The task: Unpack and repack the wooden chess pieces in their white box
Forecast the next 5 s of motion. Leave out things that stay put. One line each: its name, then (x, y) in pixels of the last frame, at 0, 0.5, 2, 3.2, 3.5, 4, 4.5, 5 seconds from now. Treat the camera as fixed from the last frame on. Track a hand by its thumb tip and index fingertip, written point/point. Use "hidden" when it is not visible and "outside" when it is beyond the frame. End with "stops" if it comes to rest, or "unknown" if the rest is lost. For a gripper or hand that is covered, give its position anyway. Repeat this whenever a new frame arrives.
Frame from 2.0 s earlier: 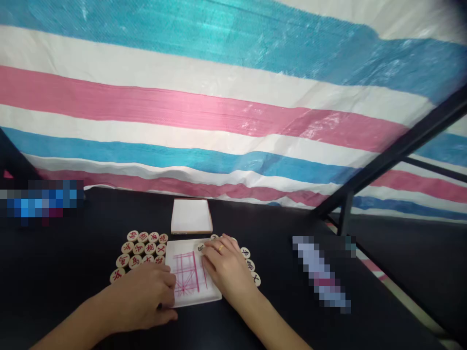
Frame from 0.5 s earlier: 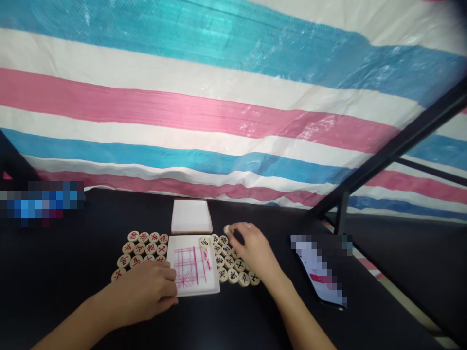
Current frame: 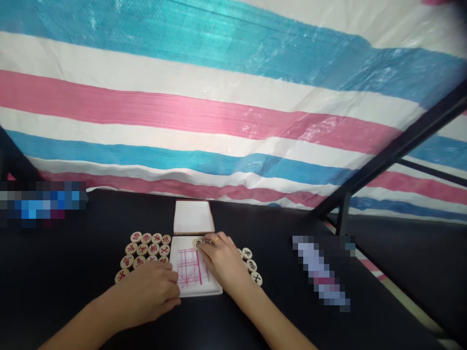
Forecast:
wooden chess piece with black character: (225, 240) (225, 240) (187, 245) stops
wooden chess piece with black character: (247, 254) (247, 254) (247, 254) (206, 255) (179, 245) stops
wooden chess piece with black character: (251, 265) (251, 265) (251, 265) (251, 265) (251, 265) (251, 265) (248, 252) (219, 244)
left hand: (176, 297)/(169, 305) (176, 299)/(168, 307) (178, 300)/(169, 308) (177, 299)/(169, 307) (177, 299)/(170, 305) (179, 303)/(175, 300) (173, 305)/(168, 292) (173, 292)/(165, 298)
right hand: (201, 248)/(199, 251) (233, 244)/(222, 244) (246, 248)/(243, 240) (210, 263)/(201, 255) (179, 257)/(179, 255) (241, 240)/(236, 237) (249, 248)/(244, 249) (226, 247)/(221, 244)

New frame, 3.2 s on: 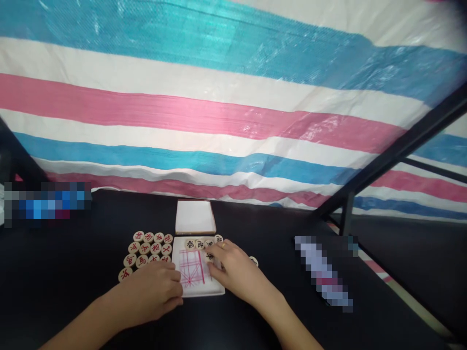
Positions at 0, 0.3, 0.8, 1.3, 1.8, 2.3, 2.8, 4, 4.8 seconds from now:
wooden chess piece with black character: (208, 255) (182, 245) stops
wooden chess piece with black character: (253, 262) (253, 262) (253, 262) (250, 252) (221, 243) (209, 254) stops
wooden chess piece with black character: (218, 239) (218, 239) (218, 239) (218, 239) (218, 239) (218, 239) (218, 239) (200, 255) (200, 255)
left hand: (180, 298)/(172, 305) (180, 298)/(173, 304) (182, 301)/(178, 298) (176, 303)/(171, 290) (176, 291)/(169, 297) (177, 297)/(170, 307) stops
right hand: (212, 262)/(204, 255) (182, 256)/(182, 255) (244, 240)/(238, 237) (251, 248)/(246, 249) (228, 247)/(223, 244) (215, 251)/(210, 247) (236, 245)/(227, 224) (199, 261)/(201, 259) (246, 249)/(238, 246)

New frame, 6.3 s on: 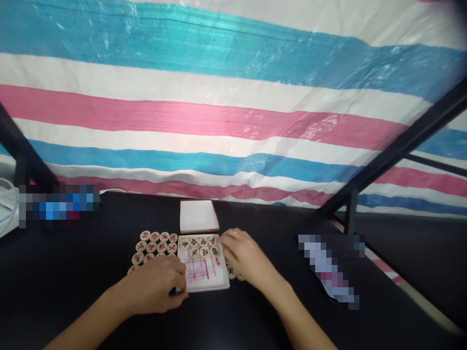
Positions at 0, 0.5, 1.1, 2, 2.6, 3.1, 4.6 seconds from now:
wooden chess piece with black character: (237, 247) (237, 245) (185, 258) (186, 254) stops
wooden chess piece with black character: (226, 248) (226, 248) (226, 248) (230, 242) (232, 244) (218, 254) hidden
wooden chess piece with black character: (228, 259) (228, 259) (228, 259) (228, 259) (228, 259) hidden (202, 281)
right hand: (226, 245)/(217, 247) (241, 246)/(231, 244) (189, 268)/(188, 267) (233, 243)/(230, 246) (233, 244)/(226, 244) (224, 259)/(218, 251) (209, 276)/(208, 278)

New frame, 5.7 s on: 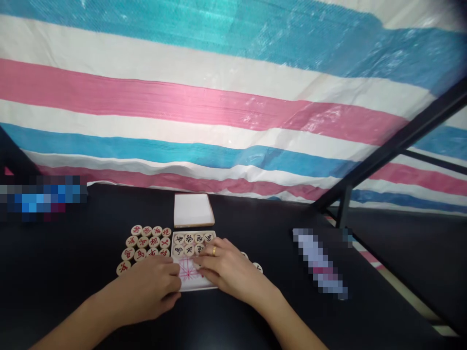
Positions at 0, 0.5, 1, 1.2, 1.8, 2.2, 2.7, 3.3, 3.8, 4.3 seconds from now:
wooden chess piece with black character: (233, 254) (233, 254) (231, 246) (230, 243) (190, 263) stops
wooden chess piece with black character: (244, 257) (244, 257) (244, 257) (244, 257) (244, 257) (243, 257) (242, 257) (240, 241) (189, 251) (181, 261)
left hand: (176, 290)/(171, 299) (175, 289)/(169, 301) (187, 299)/(189, 288) (192, 298)/(198, 281) (185, 297)/(187, 294) (184, 294)/(183, 289) (185, 291)/(186, 282) (189, 296)/(187, 296) (180, 291)/(184, 292) (186, 293)/(186, 297)
right hand: (198, 271)/(196, 272) (232, 248)/(224, 236) (229, 244)/(224, 242) (230, 243)/(223, 239) (191, 276)/(185, 271) (205, 265)/(201, 259) (238, 248)/(233, 250) (241, 242)/(235, 245) (199, 259)/(198, 258) (178, 266)/(181, 267)

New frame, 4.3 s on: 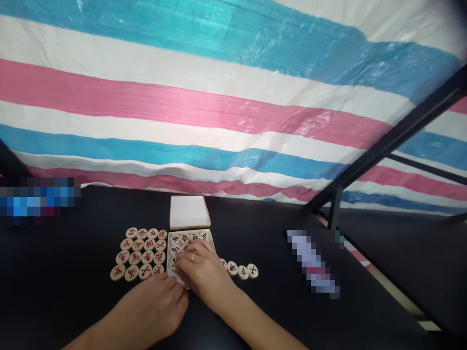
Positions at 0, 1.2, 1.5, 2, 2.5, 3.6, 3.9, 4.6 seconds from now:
wooden chess piece with black character: (223, 264) (209, 264) (208, 272) stops
wooden chess piece with black character: (232, 267) hidden hidden hidden (221, 265) (198, 277) stops
wooden chess piece with black character: (243, 272) (243, 272) (243, 272) (243, 272) (243, 272) (243, 272) (243, 272) (232, 266)
left hand: (181, 296)/(181, 299) (173, 290)/(182, 292) (173, 293)/(182, 294) (174, 293)/(184, 295) (172, 291)/(179, 297) (180, 293)/(177, 291) (178, 272)/(171, 282) (130, 218)/(135, 215)
right hand: (173, 268)/(176, 270) (214, 272)/(210, 264) (205, 286)/(203, 282) (210, 273)/(207, 277) (230, 273)/(223, 265) (202, 268)/(197, 271) (256, 231)/(242, 221) (239, 271)/(230, 258)

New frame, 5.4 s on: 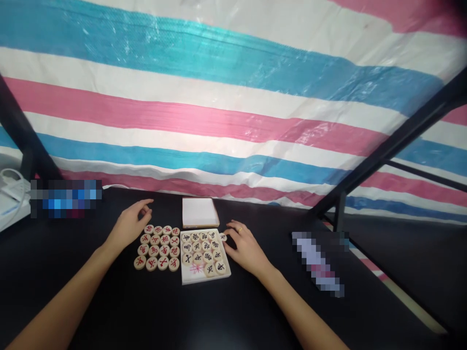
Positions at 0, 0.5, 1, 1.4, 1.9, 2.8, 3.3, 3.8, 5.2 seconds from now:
wooden chess piece with black character: (223, 237) (200, 267) (200, 271) (203, 270) (204, 267) (205, 263) stops
wooden chess piece with black character: (243, 247) (243, 247) (243, 247) (243, 247) (243, 247) (239, 244) (194, 261) (193, 266) (191, 267)
left hand: (151, 211)/(154, 202) (158, 214)/(161, 208) (168, 221)/(170, 219) (168, 221)/(169, 220) (173, 226)/(173, 225) (186, 287)/(183, 285) (177, 263)/(182, 263) (154, 225)/(154, 224) (187, 238)/(189, 238)
right hand: (226, 239)/(224, 234) (205, 279)/(196, 266) (206, 276)/(200, 273) (201, 281)/(197, 275) (203, 264)/(198, 255) (243, 247)/(237, 245) (199, 270)/(193, 266) (198, 271)/(187, 268) (217, 243)/(212, 238)

